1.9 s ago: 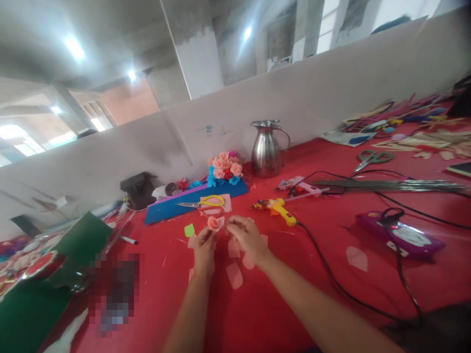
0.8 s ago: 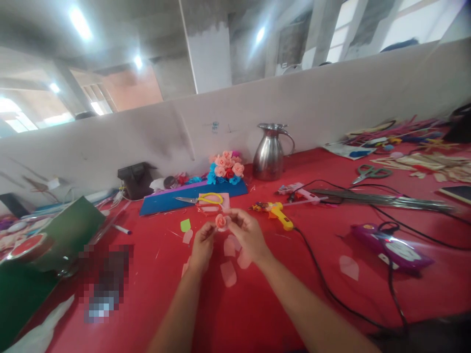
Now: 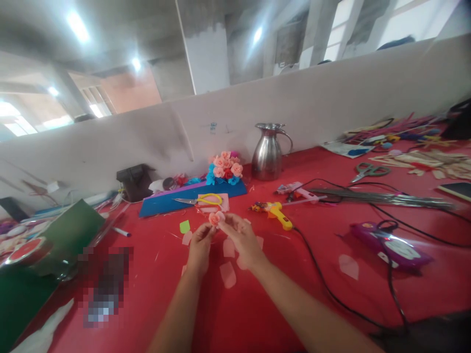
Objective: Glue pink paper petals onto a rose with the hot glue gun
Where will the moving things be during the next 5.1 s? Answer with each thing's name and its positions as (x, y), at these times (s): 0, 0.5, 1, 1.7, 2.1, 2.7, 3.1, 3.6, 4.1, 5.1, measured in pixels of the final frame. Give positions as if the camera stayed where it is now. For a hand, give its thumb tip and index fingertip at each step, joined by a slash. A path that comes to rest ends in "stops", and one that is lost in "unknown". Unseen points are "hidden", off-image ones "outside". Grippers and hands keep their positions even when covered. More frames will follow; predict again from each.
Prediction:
pink paper rose: (214, 219) (215, 215) (214, 214) (204, 214) (212, 216) stops
left hand: (216, 227)/(218, 225) (215, 226)/(215, 224) (214, 225)/(214, 224) (210, 225)/(208, 226) (215, 229)/(212, 230) (216, 229)/(214, 230) (216, 229)/(214, 229) (217, 229)/(214, 230) (217, 229)/(215, 228) (215, 228)/(213, 226)
right hand: (222, 220)/(219, 218) (224, 219)/(221, 220) (223, 219)/(219, 221) (231, 214)/(231, 216) (227, 217)/(225, 219) (225, 220)/(222, 224) (224, 221)/(220, 224) (225, 222)/(220, 227) (224, 220)/(221, 229) (226, 220)/(221, 219)

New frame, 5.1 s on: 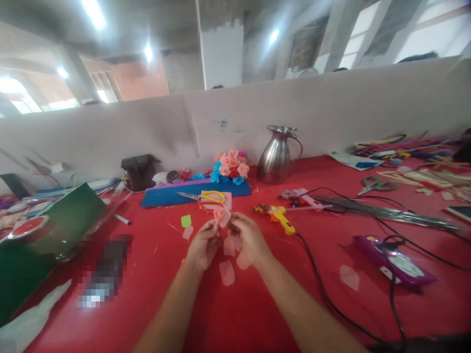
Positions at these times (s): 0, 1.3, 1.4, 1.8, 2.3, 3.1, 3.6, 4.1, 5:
right hand: (231, 219)/(226, 217) (219, 226)/(221, 224) (221, 226)/(222, 221) (233, 218)/(230, 218) (222, 227)/(224, 227) (225, 224)/(227, 226) (231, 222)/(229, 224) (228, 225)/(229, 228) (226, 225)/(227, 224)

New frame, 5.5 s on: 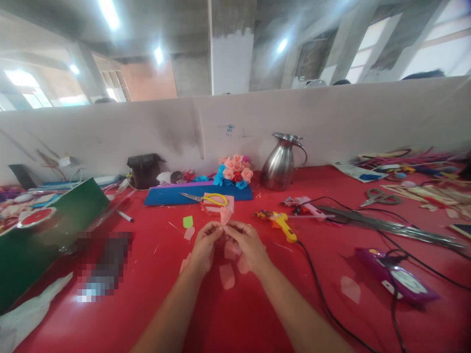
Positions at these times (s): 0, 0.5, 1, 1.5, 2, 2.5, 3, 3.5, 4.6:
pink paper rose: (226, 215) (229, 214) (225, 218) (220, 215) (221, 213) (207, 211) (190, 205) (190, 205) (211, 219)
pink paper petal: hidden hidden hidden hidden hidden (203, 241) (203, 241) (204, 237) (215, 238)
left hand: (224, 228)/(223, 228) (226, 228)/(226, 218) (226, 229)/(226, 221) (224, 227)/(222, 224) (223, 226)/(222, 223) (210, 220)/(207, 221) (192, 214)/(190, 215) (192, 213)/(191, 215) (212, 236)/(213, 234)
right hand: (224, 227)/(224, 224) (226, 224)/(225, 227) (229, 229)/(224, 230) (228, 228)/(225, 231) (228, 228)/(225, 225) (238, 231)/(234, 229) (228, 242)/(226, 241) (216, 236)/(212, 238) (279, 226)/(279, 227)

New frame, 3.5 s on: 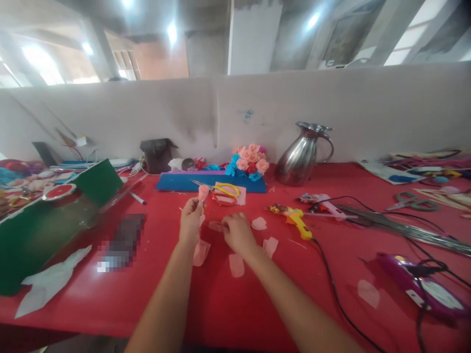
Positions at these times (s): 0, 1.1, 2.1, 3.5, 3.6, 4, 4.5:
pink paper rose: (203, 193) (222, 209) (217, 205) (221, 206) stops
pink paper petal: (216, 226) (227, 228) stops
yellow hot glue gun: (296, 219) (295, 214) (255, 225) (251, 224) (251, 223) (253, 221) (267, 220)
left hand: (205, 201)/(203, 203) (222, 225)/(224, 223) stops
right hand: (227, 226)/(223, 227) (294, 223)/(293, 223) (255, 233)/(253, 219) (251, 230)/(251, 221) (251, 229)/(251, 220) (252, 227)/(253, 218) unknown

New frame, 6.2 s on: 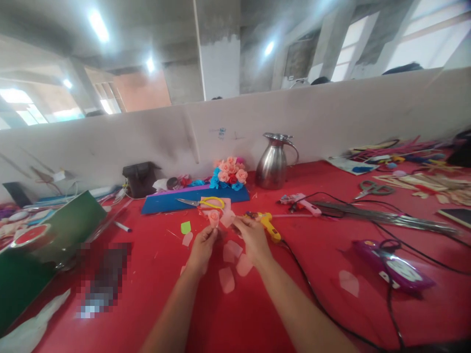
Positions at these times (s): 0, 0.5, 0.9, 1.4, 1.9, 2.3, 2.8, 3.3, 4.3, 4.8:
right hand: (232, 217)/(228, 220) (228, 219)/(224, 220) (227, 220)/(222, 222) (225, 222)/(221, 224) (224, 222)/(220, 225) (225, 221)/(222, 227) (227, 226)/(222, 225) (223, 229)/(218, 225) (220, 228)/(218, 226) (224, 227)/(222, 218)

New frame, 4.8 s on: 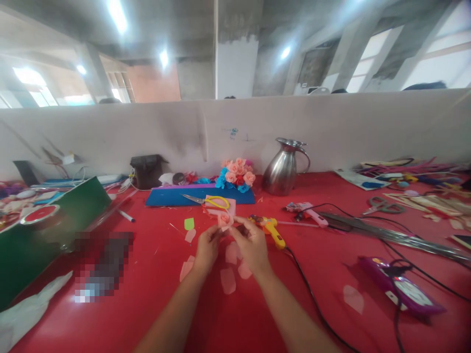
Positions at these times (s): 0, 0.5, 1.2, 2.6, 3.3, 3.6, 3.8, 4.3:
right hand: (231, 227)/(229, 218) (227, 229)/(224, 227) (226, 228)/(227, 231) (226, 229)/(224, 228) (228, 227)/(225, 225) (227, 227)/(224, 224) (226, 227)/(223, 223) (227, 228)/(225, 227)

